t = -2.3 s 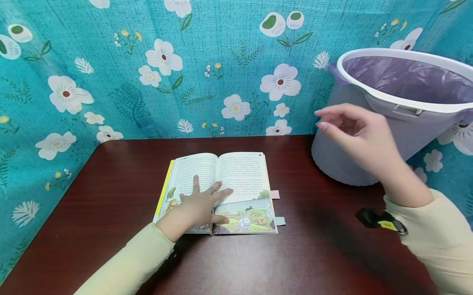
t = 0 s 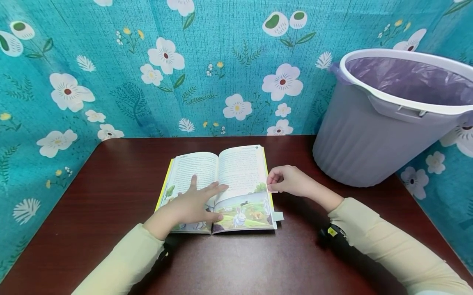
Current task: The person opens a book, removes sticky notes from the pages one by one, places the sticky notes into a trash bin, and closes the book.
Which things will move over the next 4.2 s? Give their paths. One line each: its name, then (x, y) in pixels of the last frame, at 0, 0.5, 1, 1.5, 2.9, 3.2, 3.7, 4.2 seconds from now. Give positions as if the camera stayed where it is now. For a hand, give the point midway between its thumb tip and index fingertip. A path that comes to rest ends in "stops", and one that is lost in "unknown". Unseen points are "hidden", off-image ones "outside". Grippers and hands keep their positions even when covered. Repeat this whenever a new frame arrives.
pink sticky note strip: (272, 188) (257, 186) (256, 187) (255, 190) (264, 194) stops
left hand: (229, 202) (215, 186) (180, 166) (174, 183) (231, 203) (233, 204) stops
right hand: (273, 188) (269, 185) (266, 186) (265, 189) (267, 193) (267, 193) (258, 185) (255, 180)

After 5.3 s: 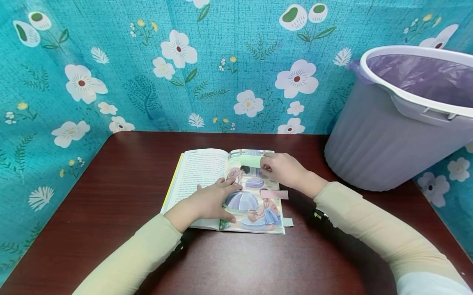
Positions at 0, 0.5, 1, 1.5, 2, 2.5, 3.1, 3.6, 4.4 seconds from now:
green square sticky note: (253, 162) (254, 162) (260, 162) (271, 159) (281, 152) (291, 147) (304, 135) (319, 122) (362, 100)
right hand: (266, 171) (269, 172) (276, 169) (285, 164) (294, 160) (303, 156) (316, 145) (331, 134) (375, 114)

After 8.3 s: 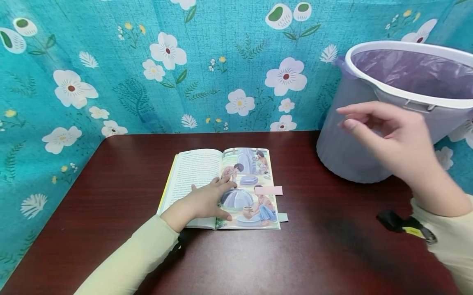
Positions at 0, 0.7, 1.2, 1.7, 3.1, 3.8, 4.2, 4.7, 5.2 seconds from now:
pink sticky note strip: (268, 190) (268, 190) (268, 190) (268, 191) (274, 187) (290, 166) (300, 158) (315, 144) (330, 131)
right hand: (350, 118) (288, 153) (278, 182) (276, 190) (284, 187) (301, 165) (313, 155) (332, 142) (350, 130)

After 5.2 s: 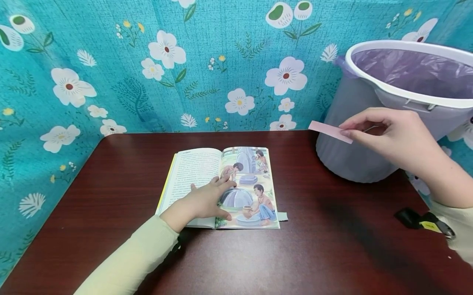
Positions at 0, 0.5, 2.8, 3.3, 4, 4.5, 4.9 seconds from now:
pink sticky note strip: (330, 132) (352, 116) hidden hidden hidden hidden hidden
right hand: (351, 131) (376, 114) unknown

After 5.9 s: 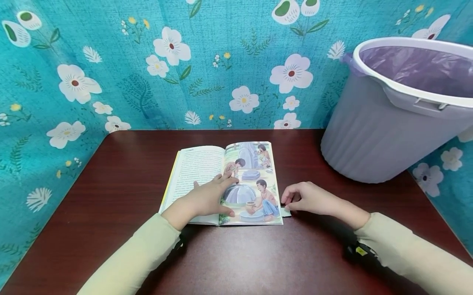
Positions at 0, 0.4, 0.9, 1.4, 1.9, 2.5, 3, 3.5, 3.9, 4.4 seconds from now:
pale green sticky note strip: (285, 211) (285, 210) (283, 208) (270, 209) (267, 208) (265, 208) (267, 209) stops
right hand: (289, 208) (287, 210) (285, 206) (282, 208) (280, 208) (276, 209) (280, 210) (282, 209) (282, 212) (284, 216)

